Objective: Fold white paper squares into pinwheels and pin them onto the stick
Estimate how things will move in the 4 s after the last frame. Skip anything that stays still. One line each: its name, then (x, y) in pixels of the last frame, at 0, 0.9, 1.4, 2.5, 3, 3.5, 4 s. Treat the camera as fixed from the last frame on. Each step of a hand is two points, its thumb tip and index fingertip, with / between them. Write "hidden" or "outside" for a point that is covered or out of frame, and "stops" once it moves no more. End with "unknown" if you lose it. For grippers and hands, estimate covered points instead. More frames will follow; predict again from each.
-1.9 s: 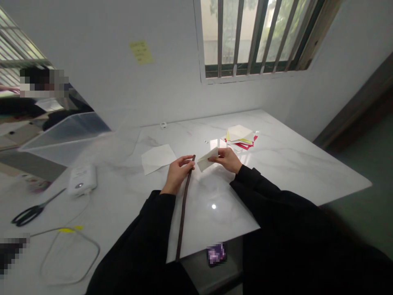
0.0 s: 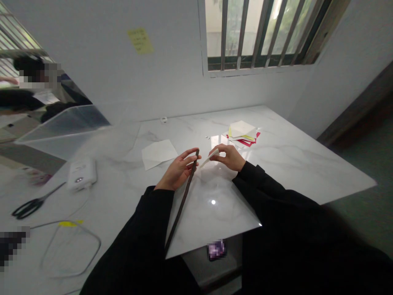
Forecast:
brown wooden stick: (184, 199) (181, 200) (180, 201) (184, 204) (181, 206) (177, 205) (175, 205)
white paper pinwheel square: (208, 159) (208, 162) (208, 159) (212, 156) (210, 152) (203, 149) (203, 151)
small metal pin: hidden hidden hidden (212, 155) (211, 151) (203, 148) (203, 151)
left hand: (199, 157)/(198, 150) (204, 165)/(206, 155) (204, 162)/(207, 156) (201, 166)/(203, 158) (198, 177)/(200, 166) (192, 176)/(192, 166) (192, 177)/(192, 168)
right hand: (208, 158)/(208, 157) (207, 159)/(207, 159) (207, 160)/(207, 157) (213, 155)/(213, 148) (216, 149)/(214, 144) (222, 162)/(222, 152) (220, 167)/(219, 150)

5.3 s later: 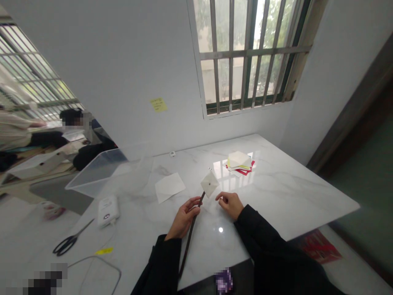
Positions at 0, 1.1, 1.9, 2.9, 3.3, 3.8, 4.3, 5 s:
right hand: (221, 201)/(216, 200) (226, 196)/(221, 190) (223, 192)/(219, 177) (222, 197)/(220, 201) (224, 194)/(219, 185) (224, 192)/(219, 184) (223, 196)/(222, 201) (224, 193)/(223, 197)

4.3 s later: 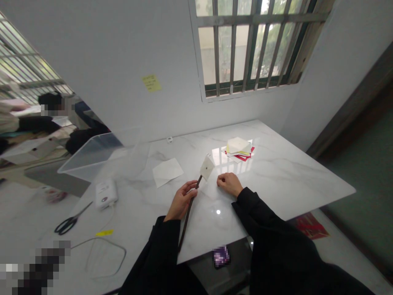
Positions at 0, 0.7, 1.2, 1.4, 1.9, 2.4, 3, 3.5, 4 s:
brown wooden stick: (188, 213) (188, 214) (188, 214) (188, 214) (188, 214) (188, 214) (188, 214) (183, 211) (203, 198)
white paper pinwheel square: (207, 168) (208, 169) (208, 169) (209, 169) (209, 169) (208, 169) (208, 169) (194, 162) (173, 169)
small metal pin: (207, 168) (209, 169) (208, 169) (209, 169) (209, 169) (208, 169) (208, 170) (194, 162) (174, 169)
left hand: (199, 191)/(198, 183) (200, 193)/(199, 184) (200, 192)/(199, 184) (200, 192)/(199, 184) (200, 193)/(199, 184) (199, 192)/(199, 184) (200, 193)/(199, 184) (189, 187)/(187, 178) (190, 185)/(187, 177)
right hand: (220, 181)/(218, 185) (221, 178)/(220, 182) (223, 176)/(219, 166) (221, 177)/(218, 181) (223, 176)/(219, 169) (223, 177)/(219, 180) (223, 176)/(220, 179) (222, 176)/(219, 176) (204, 194)/(206, 198)

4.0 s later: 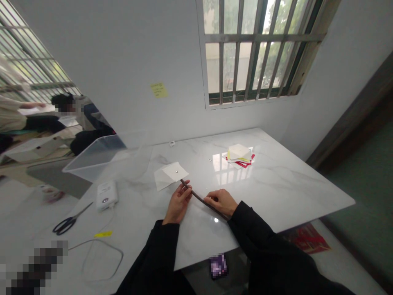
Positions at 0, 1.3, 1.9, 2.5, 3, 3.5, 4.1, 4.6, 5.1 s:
brown wooden stick: (204, 202) (202, 203) (207, 197) (204, 220) (200, 232) (196, 237) (192, 238) (192, 238) (187, 237)
white paper pinwheel square: (176, 172) (177, 178) (174, 178) (182, 179) (193, 183) (194, 184) (195, 184) stops
small metal pin: (177, 172) (178, 178) (175, 177) (183, 179) (194, 183) (194, 184) (196, 183) stops
left hand: (192, 188)/(189, 181) (176, 182)/(174, 175) (174, 181)/(171, 174) (180, 181)/(178, 174) (194, 184)/(195, 178) (194, 185)/(195, 179) (196, 186)/(195, 179) (197, 184)/(199, 179) (197, 184)/(198, 182)
right hand: (205, 198)/(207, 203) (205, 206)/(205, 207) (210, 195)/(208, 194) (212, 182)/(208, 183) (197, 183)/(196, 182) (197, 183)/(196, 182) (198, 182)/(197, 182) (199, 182)/(197, 181) (200, 180)/(200, 180)

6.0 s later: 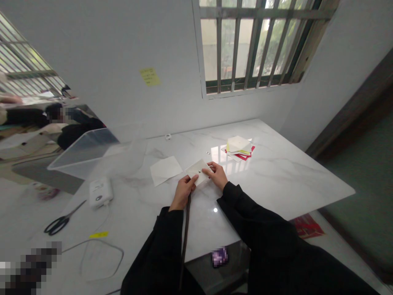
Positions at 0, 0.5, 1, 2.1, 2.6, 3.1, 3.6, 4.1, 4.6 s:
brown wooden stick: (186, 228) (191, 229) (192, 230) (194, 229) (193, 220) (190, 212) (188, 212) (189, 216) (192, 228)
white paper pinwheel square: (199, 172) (198, 174) (195, 174) (195, 174) (191, 174) (188, 174) (195, 178) (198, 176) (203, 178)
small metal pin: (200, 171) (198, 174) (197, 174) (201, 172) (213, 166) hidden hidden hidden hidden
left hand: (200, 175)/(198, 179) (200, 175)/(199, 176) (198, 174)/(197, 175) (197, 174)/(195, 174) (187, 173)/(190, 175) (184, 173)/(188, 176) (190, 173)/(194, 178) (200, 179)/(187, 168) (200, 182)/(194, 171)
right hand: (202, 170)/(205, 168) (201, 171)/(203, 169) (197, 175)/(197, 172) (201, 171)/(201, 173) (214, 166)/(212, 167) (208, 159)/(206, 161) (199, 177)/(198, 171) (202, 177)/(206, 159) (205, 179)/(212, 158)

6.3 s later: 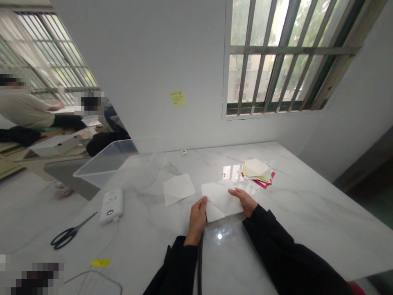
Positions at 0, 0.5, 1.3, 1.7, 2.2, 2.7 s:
brown wooden stick: (200, 258) (198, 270) (196, 268) (199, 253) (199, 253) (202, 262)
white paper pinwheel square: (222, 201) (205, 159) (180, 188) stops
left hand: (208, 196)/(213, 202) (204, 202)/(207, 218) (214, 208)/(212, 220) (200, 196)/(201, 194) (178, 197)/(177, 195) (205, 213)/(205, 207)
right hand: (228, 191)/(225, 190) (211, 174)/(205, 164) (224, 190)/(219, 187) (261, 177)/(257, 169) (256, 178)/(255, 173) (257, 177)/(256, 173)

